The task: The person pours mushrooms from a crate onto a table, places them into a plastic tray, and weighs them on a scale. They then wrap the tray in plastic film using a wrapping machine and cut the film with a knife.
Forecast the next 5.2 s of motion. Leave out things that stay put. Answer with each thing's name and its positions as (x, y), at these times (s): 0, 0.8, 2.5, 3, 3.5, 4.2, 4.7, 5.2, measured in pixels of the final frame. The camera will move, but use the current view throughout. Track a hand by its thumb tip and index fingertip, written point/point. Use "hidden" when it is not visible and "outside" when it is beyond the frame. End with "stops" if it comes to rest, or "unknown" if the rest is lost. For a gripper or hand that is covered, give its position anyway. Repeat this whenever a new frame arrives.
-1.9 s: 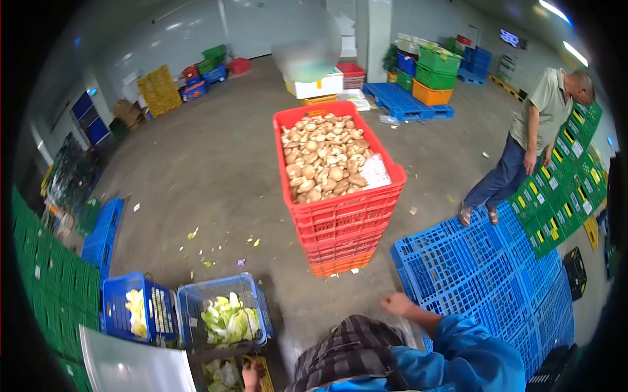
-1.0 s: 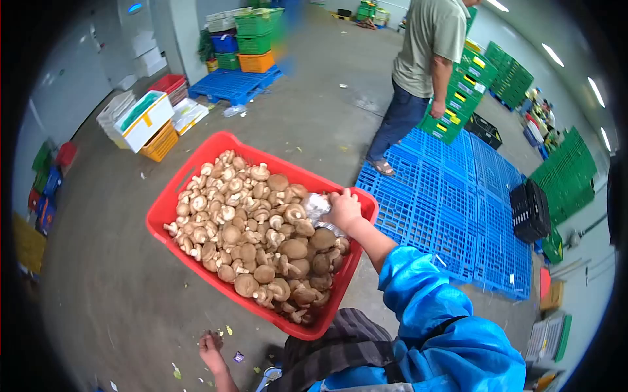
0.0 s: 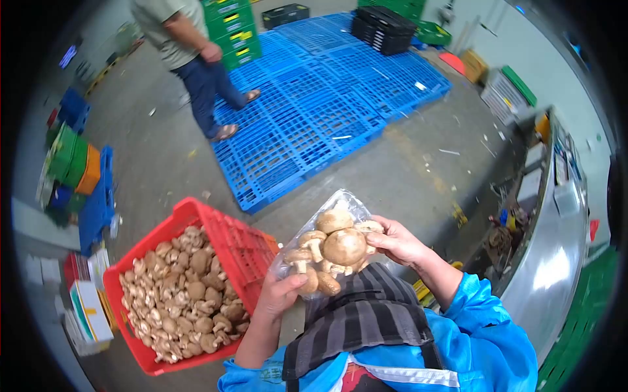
red plastic mushroom crate: (186, 292) (186, 292) (190, 295) hidden hidden (536, 249) (535, 263) (542, 302)
film-wrapped pack of mushrooms: (332, 247) (549, 218) hidden (512, 208) stops
left hand: (305, 278)/(305, 242) (364, 235)/(363, 229) (124, 316)/(128, 322) unknown
right hand: (367, 237)/(354, 220) (534, 224)/(534, 217) (212, 277)/(218, 266) unknown

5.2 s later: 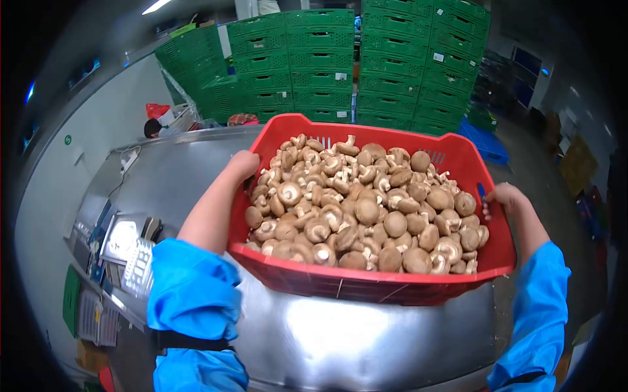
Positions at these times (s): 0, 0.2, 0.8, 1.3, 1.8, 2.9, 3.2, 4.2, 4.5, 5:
red plastic mushroom crate: (371, 211) (364, 201) (362, 194) (340, 200) (359, 179) (351, 163) stops
stack of clear plastic trays: (140, 268) (140, 268) (140, 268) (140, 268) (140, 268) (140, 268) (140, 268) (144, 268) (193, 286) (433, 309)
left hand: (259, 154)/(255, 161) (263, 145)/(259, 152) (256, 148)/(251, 153) (255, 151)/(253, 157) (259, 140)/(258, 139) (277, 269)/(275, 255) (259, 315)/(254, 296) (150, 287)/(159, 279) (183, 304)/(198, 285) (414, 319)/(412, 290)
right hand: (483, 193)/(482, 196) (478, 196)/(478, 201) (482, 214)/(482, 215) (474, 259)/(477, 260) (424, 247)/(427, 248) (365, 287)/(373, 276) (362, 300)/(363, 290) (192, 285)/(197, 288) (250, 304)/(256, 296) (426, 332)/(421, 325)

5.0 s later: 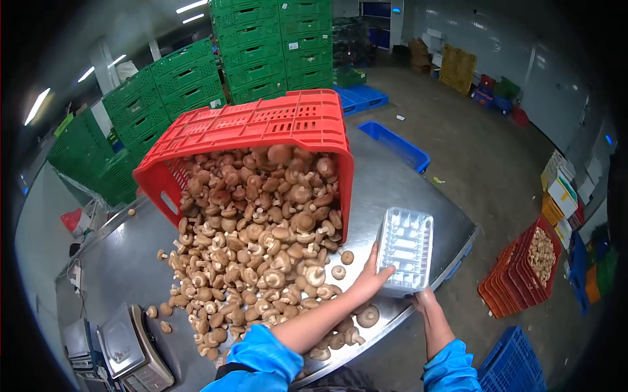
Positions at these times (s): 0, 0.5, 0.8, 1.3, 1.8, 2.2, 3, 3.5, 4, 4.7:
film-wrapped pack of mushrooms: (247, 354) (247, 354) (247, 354) (247, 354) (247, 354) (251, 358) outside (208, 381) (245, 375) (170, 390)
digital weighing scale: (132, 351) (132, 351) (132, 351) (133, 351) (159, 344) (154, 340) stops
clear plastic tray: hidden hidden hidden hidden hidden hidden hidden (396, 261) (217, 306) (139, 336)
left hand: (393, 269)/(374, 247) (278, 326)/(279, 309) (126, 381)/(134, 381) (113, 376)/(121, 373) (137, 369)/(136, 363) (118, 368)/(115, 363) outside/(161, 381) (188, 381)/(201, 371) (235, 382)/(225, 360) unknown
right hand: (413, 273)/(404, 272) (449, 265)/(450, 255) (220, 346)/(222, 337) (156, 353)/(162, 355) (183, 359)/(190, 352) (243, 367)/(256, 370) (176, 391)/(186, 384) (408, 289)/(406, 278) (246, 335)/(235, 331) outside/(182, 381)

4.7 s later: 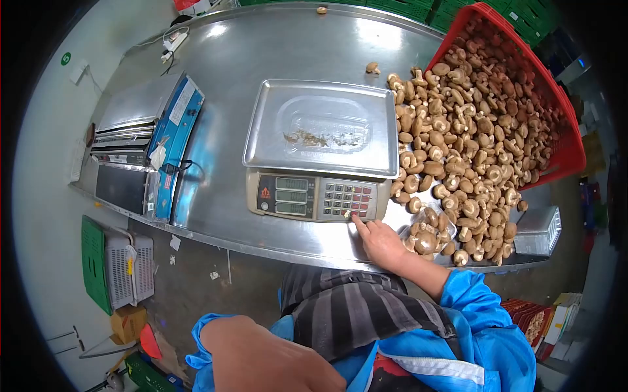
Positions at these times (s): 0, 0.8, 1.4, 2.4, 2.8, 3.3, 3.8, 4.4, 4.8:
clear plastic tray: (329, 127) (329, 127) (287, 235) (160, 273) (102, 185) (95, 159) stops
white plastic basket: hidden hidden hidden (75, 162) (75, 162) (75, 162) (74, 155) (116, 91) (131, 65)
left hand: outside outside (266, 244)/(273, 237) (135, 335)/(140, 328) (93, 291)/(97, 285) (65, 205)/(71, 203) (73, 177)/(77, 175) (98, 111)/(103, 111) (95, 123)/(96, 124)
right hand: (368, 241)/(358, 216) (363, 201)/(358, 185) (327, 271)/(324, 262) (127, 286)/(135, 287) (73, 201)/(75, 206) (74, 204)/(79, 208) (75, 181)/(79, 186) (78, 167)/(82, 170) (87, 167)/(92, 171)

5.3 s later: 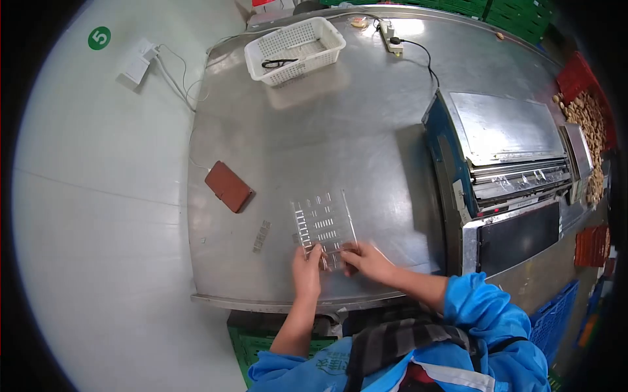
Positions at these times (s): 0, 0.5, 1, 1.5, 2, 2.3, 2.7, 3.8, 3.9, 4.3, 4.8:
film-wrapped pack of mushrooms: (592, 192) (592, 192) (592, 192) (592, 192) (598, 190) (601, 189) (606, 185) (485, 271) stops
clear plastic tray: (323, 229) (510, 285) (559, 289) (592, 243) (588, 184) (591, 182) hidden hidden (589, 199) (591, 198) (599, 209)
left hand: (319, 247)/(318, 245) (504, 298)/(503, 294) (575, 249)/(570, 245) (598, 235)/(595, 235) (593, 194)/(590, 184) (595, 195)/(596, 182) (608, 192)/(601, 179) (507, 258)/(495, 267) (475, 262)/(467, 269) (499, 244)/(488, 259) (600, 191)/(594, 179)
right hand: (343, 253)/(340, 251) (533, 303)/(524, 296) (563, 298)/(560, 298) (596, 247)/(592, 248) (599, 192)/(599, 194) (600, 188)/(599, 189) (609, 186)/(606, 182) (589, 198)/(589, 186) (589, 196)/(589, 185) (595, 195)/(596, 193) (606, 201)/(603, 202)

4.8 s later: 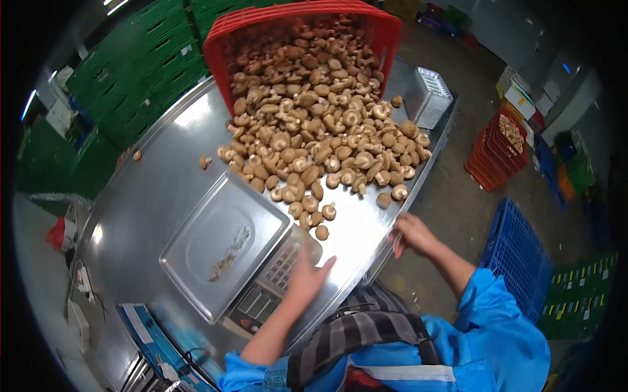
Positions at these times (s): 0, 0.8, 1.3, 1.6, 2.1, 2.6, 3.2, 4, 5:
clear plastic tray: (381, 255) (363, 162) (364, 170) (353, 174) (248, 226) (232, 241) stops
handful of brown mushrooms: hidden (351, 148) (358, 164) (350, 169) (243, 224) (230, 240) stops
left hand: (323, 260)/(303, 242) (347, 145)/(343, 133) (350, 159)/(345, 151) (336, 170)/(321, 156) (213, 229)/(211, 223) (217, 265)/(193, 257) (227, 280)/(208, 273) (263, 292)/(247, 289) (218, 238)/(205, 228)
right hand: (397, 222)/(393, 226) (361, 179)/(360, 181) (363, 183)/(359, 185) (359, 190)/(353, 191) (251, 241)/(240, 248) (239, 213)/(236, 213) (254, 191)/(254, 185) (319, 223)/(315, 202) (237, 231)/(233, 213)

